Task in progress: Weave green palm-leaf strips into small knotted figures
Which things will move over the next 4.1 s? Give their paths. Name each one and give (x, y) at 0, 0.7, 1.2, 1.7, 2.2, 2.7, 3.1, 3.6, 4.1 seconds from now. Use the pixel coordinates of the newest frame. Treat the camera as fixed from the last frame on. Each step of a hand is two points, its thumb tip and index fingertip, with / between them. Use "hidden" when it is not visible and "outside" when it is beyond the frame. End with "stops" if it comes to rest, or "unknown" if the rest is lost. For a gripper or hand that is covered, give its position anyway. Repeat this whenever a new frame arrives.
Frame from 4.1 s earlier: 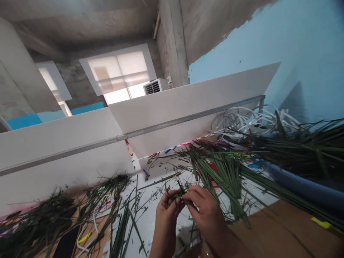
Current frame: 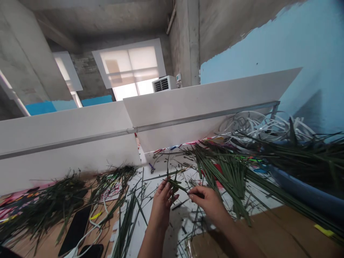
woven palm-leaf figure: (175, 185) (175, 191) (173, 190) (180, 184) (173, 185) (157, 179) (158, 180) (164, 180) (164, 180)
pink thread snips: hidden hidden (192, 196) (192, 196) (192, 196) (192, 196) (192, 196) (196, 192) (206, 187)
left hand: (171, 183)/(169, 179) (172, 182)/(174, 187) (171, 182)/(173, 188) (178, 185)/(181, 185) (178, 187)/(176, 190) (159, 183)/(157, 190) (159, 183)/(157, 188) (163, 183)/(162, 186) (162, 185)/(160, 189)
right hand: (190, 194)/(188, 195) (186, 198)/(185, 200) (183, 201)/(183, 203) (185, 193)/(186, 194) (182, 200)/(178, 198) (186, 192)/(185, 196) (211, 179)/(208, 177) (210, 195)/(204, 193) (217, 183)/(211, 184)

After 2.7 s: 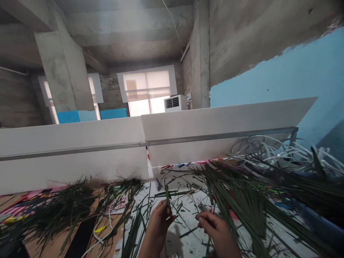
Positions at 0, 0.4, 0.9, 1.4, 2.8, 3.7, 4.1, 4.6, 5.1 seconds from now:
woven palm-leaf figure: (168, 196) (169, 198) (175, 198) (174, 198) (185, 207) (187, 207) (182, 201) (191, 203) (193, 215)
pink thread snips: (204, 209) (204, 209) (210, 216) (221, 213) (215, 219) (215, 219) (215, 219) (211, 197) (203, 199)
left hand: (170, 201)/(167, 209) (170, 201)/(166, 207) (173, 202)/(172, 205) (173, 204)/(170, 207) (182, 212)/(178, 215) (183, 212)/(179, 217) (180, 206)/(177, 210) (190, 211)/(186, 216) (186, 219)/(185, 215)
right hand: (198, 217)/(196, 221) (226, 205)/(222, 202) (224, 226)/(217, 222) (233, 212)/(225, 213) (222, 211)/(221, 210) (220, 210)/(221, 213) (221, 197)/(222, 204) (200, 192)/(200, 193) (195, 199)/(197, 202)

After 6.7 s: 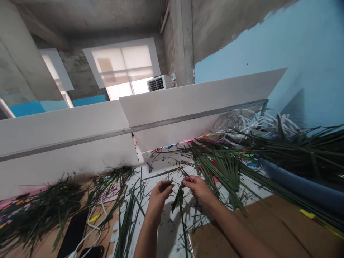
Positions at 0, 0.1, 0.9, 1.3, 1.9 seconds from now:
woven palm-leaf figure: (178, 197) (178, 197) (180, 191) (173, 186) (178, 187)
left hand: (173, 185)/(171, 183) (173, 185)/(171, 182) (182, 190)/(179, 187) (175, 188)/(172, 184) (176, 183)/(174, 182)
right hand: (182, 181)/(183, 183) (183, 180)/(184, 182) (184, 178)/(187, 180) (184, 180)/(183, 175) (181, 182)/(182, 182)

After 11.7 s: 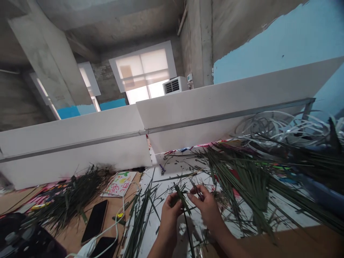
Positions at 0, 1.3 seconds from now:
pink thread snips: (197, 191) (192, 197)
right hand: (189, 193)/(192, 192) (186, 197)/(186, 199)

